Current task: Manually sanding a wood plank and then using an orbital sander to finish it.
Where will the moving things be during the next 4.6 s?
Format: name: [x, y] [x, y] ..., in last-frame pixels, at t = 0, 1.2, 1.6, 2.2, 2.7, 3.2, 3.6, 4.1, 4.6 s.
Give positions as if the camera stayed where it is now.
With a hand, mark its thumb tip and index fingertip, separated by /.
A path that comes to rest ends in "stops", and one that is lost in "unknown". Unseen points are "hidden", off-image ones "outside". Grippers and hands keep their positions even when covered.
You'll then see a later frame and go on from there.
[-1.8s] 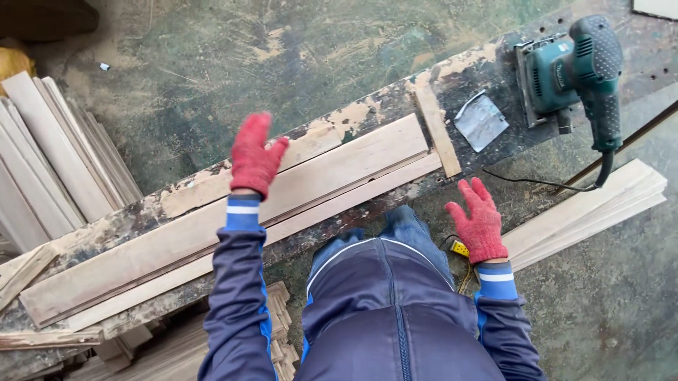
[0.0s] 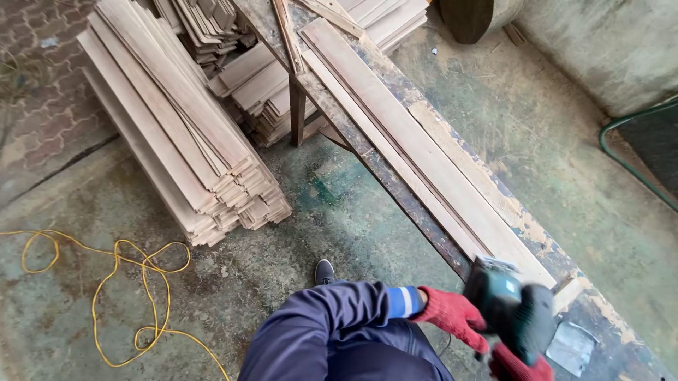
teal and black orbital sander: [511, 308] [433, 198] [430, 202] [412, 183] [362, 140] [353, 123] [372, 141] [414, 189] [454, 211]
left hand: [480, 348]/[467, 338] [461, 186]/[460, 192] [462, 181]/[459, 184] [430, 149]/[429, 155] [364, 95]/[363, 106] [348, 82]/[353, 95] [371, 105]/[376, 116] [429, 162]/[429, 168] [471, 193]/[474, 206]
right hand: [502, 349]/[501, 356] [438, 184]/[442, 191] [432, 172]/[437, 176] [404, 135]/[410, 139] [334, 80]/[343, 88] [322, 83]/[334, 87] [348, 108]/[359, 114] [409, 174]/[413, 164] [446, 195]/[453, 207]

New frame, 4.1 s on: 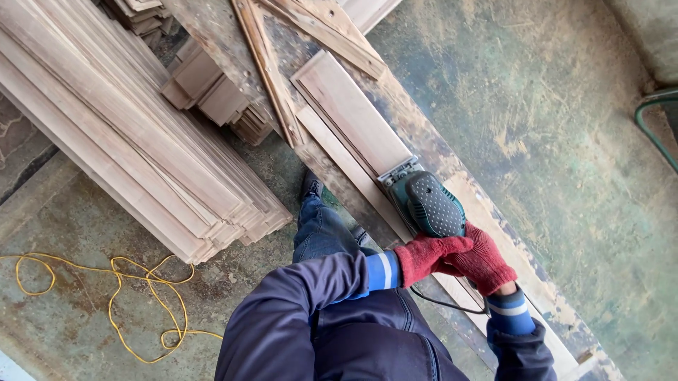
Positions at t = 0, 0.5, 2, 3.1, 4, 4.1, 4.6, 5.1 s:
teal and black orbital sander: [426, 202] [468, 229] [338, 121] [322, 113] [353, 156] [358, 164] [429, 218] [457, 237]
left hand: [469, 244]/[464, 238] [510, 275]/[506, 276] [377, 151]/[381, 152] [362, 140]/[367, 146] [389, 190]/[393, 193] [396, 197]/[399, 200] [467, 264]/[464, 265] [496, 290]/[498, 286]
right hand: [443, 251]/[445, 230] [482, 271]/[488, 284] [355, 160]/[367, 157] [340, 139]/[351, 148] [379, 179]/[380, 192] [378, 209]/[385, 196] [446, 255]/[445, 263] [476, 285]/[477, 279]

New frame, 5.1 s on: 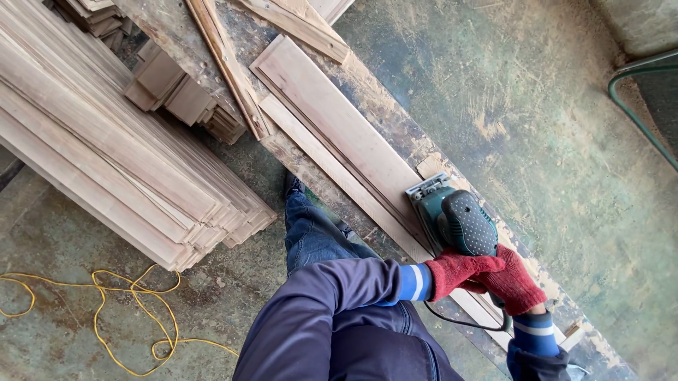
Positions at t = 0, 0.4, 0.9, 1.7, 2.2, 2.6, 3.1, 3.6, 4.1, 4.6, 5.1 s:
teal and black orbital sander: [457, 220] [417, 192] [360, 164] [292, 103] [301, 110] [309, 120] [358, 157] [436, 213] [434, 205] [380, 155] [358, 142]
left hand: [498, 267]/[498, 264] [465, 229]/[460, 223] [402, 197]/[401, 191] [328, 124]/[340, 131] [340, 136]/[350, 143] [349, 147]/[357, 151] [396, 187]/[397, 191] [474, 253]/[473, 259] [480, 243]/[472, 247] [427, 182]/[425, 188] [403, 174]/[401, 179]
right hand: [477, 264]/[478, 259] [432, 225]/[438, 227] [373, 197]/[381, 199] [314, 138]/[328, 135] [321, 144]/[331, 144] [328, 158]/[341, 154] [382, 200]/[388, 192] [451, 250]/[458, 267] [451, 240]/[456, 252] [404, 184]/[412, 192] [376, 181]/[386, 179]

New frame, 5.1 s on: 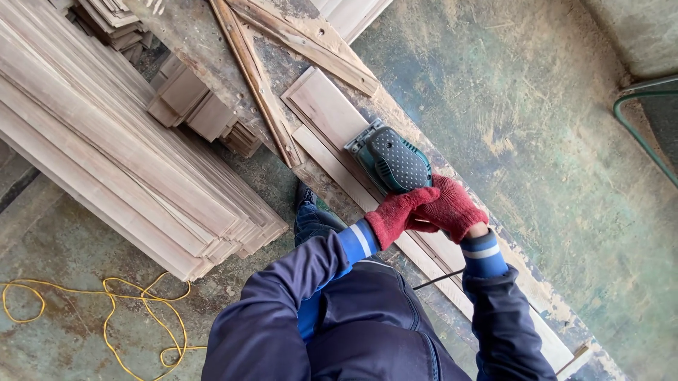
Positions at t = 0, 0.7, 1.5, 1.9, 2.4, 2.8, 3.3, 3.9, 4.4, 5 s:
teal and black orbital sander: [391, 160] [462, 218] [406, 189] [361, 167] [321, 128] [310, 121] [363, 152] [453, 229] [453, 225] [366, 165]
left hand: [439, 192]/[435, 196] [508, 256]/[499, 260] [449, 221]/[446, 219] [404, 196]/[402, 191] [363, 153]/[368, 155] [352, 143]/[360, 149] [401, 179]/[405, 185] [498, 275]/[491, 278] [494, 269]/[499, 271] [411, 189]/[409, 199]
right hand: [411, 199]/[419, 195] [479, 257]/[483, 271] [428, 230]/[433, 223] [378, 201]/[388, 199] [343, 164]/[357, 158] [336, 157]/[349, 153] [379, 187]/[390, 187] [472, 279]/[478, 273] [475, 270]/[479, 265] [385, 191]/[390, 196]

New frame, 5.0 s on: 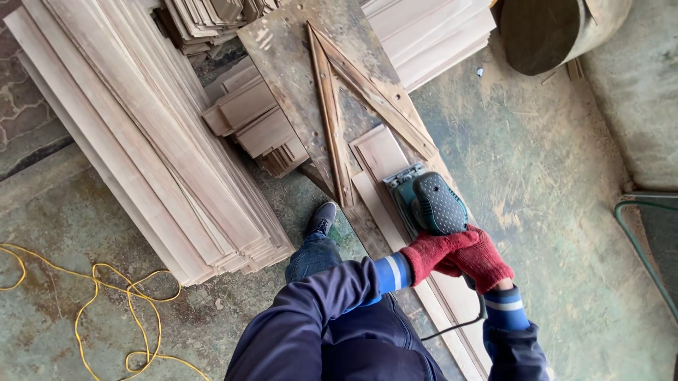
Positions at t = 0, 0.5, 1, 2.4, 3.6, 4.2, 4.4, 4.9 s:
teal and black orbital sander: [429, 203] [396, 161] [399, 157] [446, 223] [470, 233] [402, 176] [392, 165] [380, 146]
left hand: [476, 235]/[461, 242] [445, 183]/[434, 195] [448, 181]/[434, 192] [495, 260]/[478, 264] [514, 274]/[511, 276] [450, 204]/[431, 210] [440, 190]/[424, 198] [428, 174]/[414, 179]
right hand: [445, 231]/[444, 236] [418, 203]/[420, 189] [410, 199]/[424, 195] [464, 257]/[459, 259] [484, 278]/[486, 271] [418, 211]/[421, 211] [406, 198]/[411, 197] [398, 192]/[404, 177]

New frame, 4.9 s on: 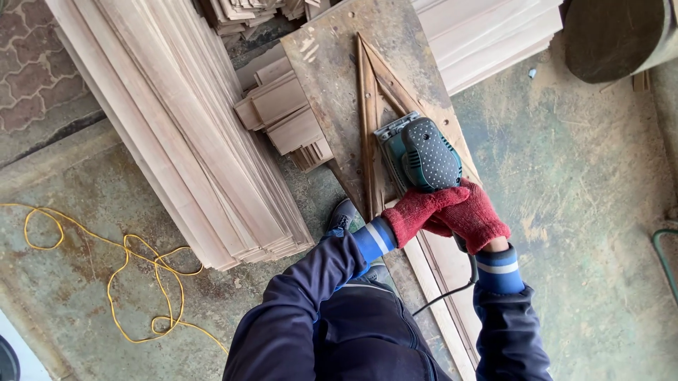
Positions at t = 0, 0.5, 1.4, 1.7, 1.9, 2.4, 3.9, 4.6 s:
teal and black orbital sander: [420, 156] [466, 206] [545, 335] [538, 311] [531, 291] [501, 239] [546, 357] [515, 266]
left hand: [468, 190]/[451, 192] [511, 248]/[491, 247] outside [580, 368]/[553, 359] [569, 341]/[555, 336] [490, 291]/[500, 272] outside [551, 311]/[525, 303]
right hand: [433, 204]/[441, 189] [472, 250]/[477, 238] [549, 376]/outside [552, 356]/[545, 359] [538, 327]/[537, 325] [505, 285]/[503, 274] outside [524, 308]/[521, 301]

